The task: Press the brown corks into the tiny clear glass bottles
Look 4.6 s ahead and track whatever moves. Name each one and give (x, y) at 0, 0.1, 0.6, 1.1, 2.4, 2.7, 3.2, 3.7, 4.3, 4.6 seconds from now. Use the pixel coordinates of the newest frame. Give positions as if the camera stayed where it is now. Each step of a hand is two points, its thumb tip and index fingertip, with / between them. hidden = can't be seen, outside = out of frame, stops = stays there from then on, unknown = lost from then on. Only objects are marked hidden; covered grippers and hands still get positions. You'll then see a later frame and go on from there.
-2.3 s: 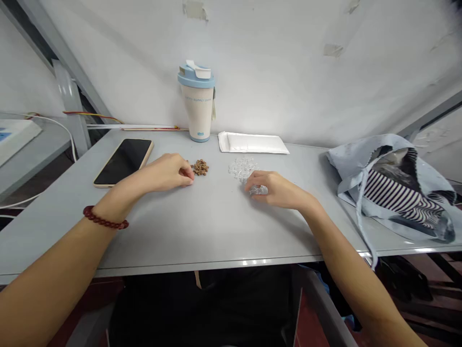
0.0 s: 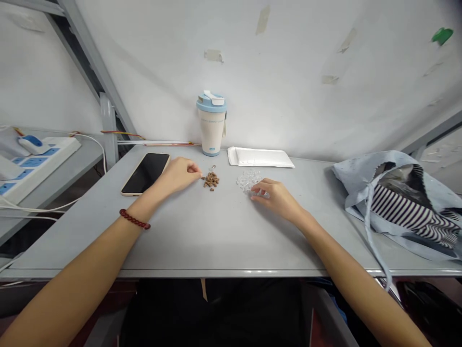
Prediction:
small brown cork: (223, 173) (221, 171) (211, 162) stops
tiny clear glass bottle: (223, 175) (221, 172) (207, 162) stops
small brown cork: hidden (205, 182) (231, 191) (243, 201) hidden hidden hidden hidden hidden hidden
small brown cork: hidden hidden hidden hidden (216, 182) (229, 187) (243, 193) (233, 184) hidden hidden
tiny clear glass bottle: hidden hidden hidden hidden (239, 193) (247, 185) (245, 191) hidden hidden hidden
left hand: (204, 176)/(200, 178) (206, 182)/(204, 183) (231, 193)/(227, 194) (249, 206)/(241, 204) (214, 185)/(217, 185) (226, 186)/(224, 185) (246, 196)/(240, 198) (236, 186)/(232, 186) (211, 183)/(212, 186) (208, 183)/(209, 188)
right hand: (254, 197)/(251, 194) (254, 196)/(249, 197) (249, 191)/(249, 187) (247, 200)/(245, 197) (245, 195)/(235, 196) (248, 187)/(245, 183) (243, 191)/(242, 189) (250, 184)/(245, 179) (257, 192)/(247, 193) (258, 194)/(246, 186)

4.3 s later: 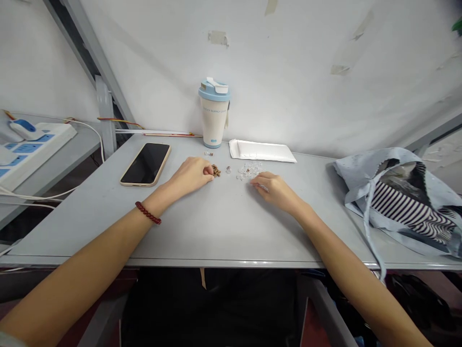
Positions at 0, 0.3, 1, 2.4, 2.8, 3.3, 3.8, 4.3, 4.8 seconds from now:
small brown cork: hidden (213, 174) (243, 185) (227, 180) (227, 180) hidden hidden hidden hidden
tiny clear glass bottle: hidden (252, 177) (246, 184) (232, 181) (232, 181) hidden hidden hidden hidden
small brown cork: hidden hidden hidden hidden (220, 173) (245, 181) (247, 183) (245, 185) hidden
tiny clear glass bottle: hidden hidden hidden (256, 188) (263, 178) (247, 183) (248, 185) (247, 187) hidden
left hand: (212, 176)/(213, 179) (209, 176)/(210, 181) (251, 186)/(241, 189) (212, 175)/(214, 179) (217, 174)/(217, 175) (247, 181)/(245, 178) (250, 183)/(248, 183) (247, 191)/(250, 183) (238, 194)/(233, 186)
right hand: (258, 186)/(248, 187) (259, 188)/(248, 180) (246, 187)/(245, 178) (258, 192)/(254, 191) (264, 179)/(260, 182) (247, 189)/(240, 191) (246, 190)/(240, 193) (247, 186)/(241, 192) (260, 173)/(257, 176)

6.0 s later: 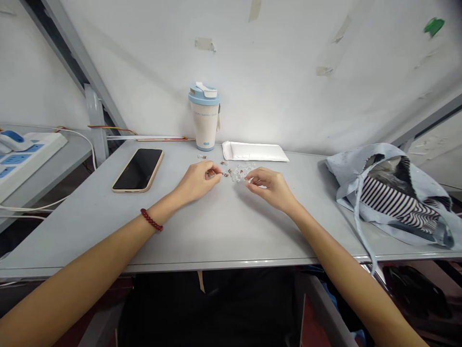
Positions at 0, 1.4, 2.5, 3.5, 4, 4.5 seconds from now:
small brown cork: (220, 173) (219, 170) (237, 183) hidden hidden hidden
tiny clear glass bottle: (246, 182) (234, 178) (240, 182) hidden hidden hidden
left hand: (221, 175)/(220, 176) (219, 171)/(217, 161) (241, 184)/(237, 185) (214, 167)/(216, 153) (208, 174)/(210, 174) (209, 171)/(209, 174)
right hand: (248, 185)/(245, 183) (241, 182)/(227, 181) (238, 180)/(240, 178) (246, 179)/(234, 177) (252, 174)/(241, 169) (251, 177)/(244, 178)

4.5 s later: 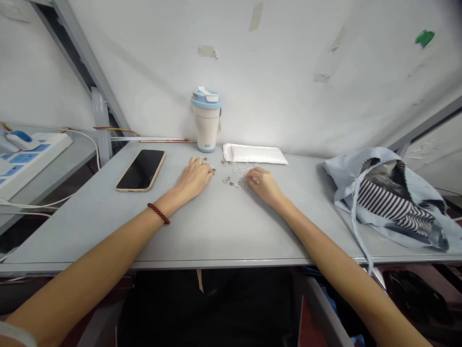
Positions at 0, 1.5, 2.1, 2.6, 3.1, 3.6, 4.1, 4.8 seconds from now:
small brown cork: (212, 173) (236, 182) hidden hidden hidden hidden hidden hidden
tiny clear glass bottle: (248, 178) (238, 182) hidden hidden hidden hidden hidden hidden
small brown cork: hidden hidden hidden (213, 173) (236, 180) (241, 185) (241, 186) (242, 198)
tiny clear glass bottle: hidden hidden hidden (256, 173) (239, 181) (243, 184) (244, 184) (243, 194)
left hand: (210, 173)/(209, 176) (241, 177)/(238, 190) (209, 166)/(214, 164) (211, 173)/(214, 175) (239, 179)/(236, 180) (243, 186)/(240, 184) (241, 187)/(242, 187) (244, 202)/(238, 193)
right hand: (251, 179)/(244, 180) (238, 182)/(236, 180) (258, 183)/(249, 183) (256, 175)/(253, 170) (243, 181)/(243, 176) (243, 183)/(237, 181) (245, 182)/(239, 181) (243, 195)/(236, 197)

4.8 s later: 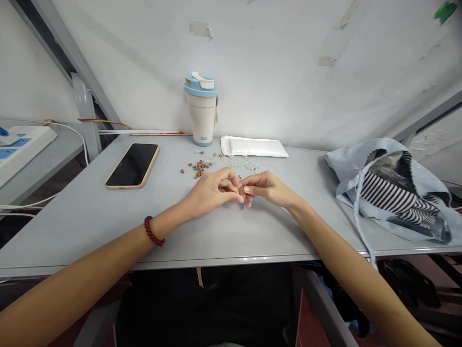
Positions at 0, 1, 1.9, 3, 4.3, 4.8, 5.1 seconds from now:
small brown cork: hidden (202, 162) (224, 169) (233, 181) hidden hidden hidden
tiny clear glass bottle: hidden (265, 177) (240, 179) (237, 181) hidden hidden hidden
small brown cork: hidden hidden hidden hidden (185, 158) (210, 163) (235, 177)
tiny clear glass bottle: hidden hidden hidden hidden (261, 185) (248, 174) (240, 177)
left hand: (243, 197)/(236, 189) (201, 163)/(204, 165) (227, 170)/(224, 169) (237, 183)/(236, 181) (184, 160)/(186, 160) (209, 164)/(209, 163) (237, 180)/(236, 180)
right hand: (241, 190)/(234, 193) (263, 181)/(266, 180) (240, 179)/(242, 178) (236, 183)/(235, 181) (264, 189)/(262, 191) (249, 173)/(249, 170) (242, 177)/(240, 174)

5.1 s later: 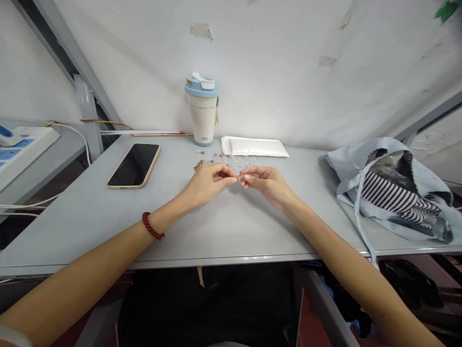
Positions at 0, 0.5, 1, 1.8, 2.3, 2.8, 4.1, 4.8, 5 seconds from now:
small brown cork: hidden hidden hidden (197, 176) (229, 171) (237, 181) hidden hidden hidden
tiny clear glass bottle: hidden hidden hidden (269, 178) (239, 178) (240, 181) hidden hidden hidden
small brown cork: hidden hidden hidden hidden hidden hidden (203, 174) (236, 181) (237, 184)
tiny clear glass bottle: hidden hidden hidden hidden hidden hidden (259, 168) (240, 181) (240, 182)
left hand: (238, 179)/(236, 180) (239, 186)/(245, 184) (239, 190)/(233, 187) (198, 177)/(194, 179) (230, 171)/(228, 173) (241, 187)/(241, 181) (201, 175)/(201, 177) (238, 183)/(237, 185) (238, 185)/(238, 182)
right hand: (243, 177)/(241, 174) (242, 183)/(240, 178) (243, 185)/(242, 178) (272, 182)/(269, 181) (242, 181)/(245, 176) (238, 185)/(246, 180) (264, 166)/(256, 167) (238, 181)/(239, 181) (239, 182)/(239, 177)

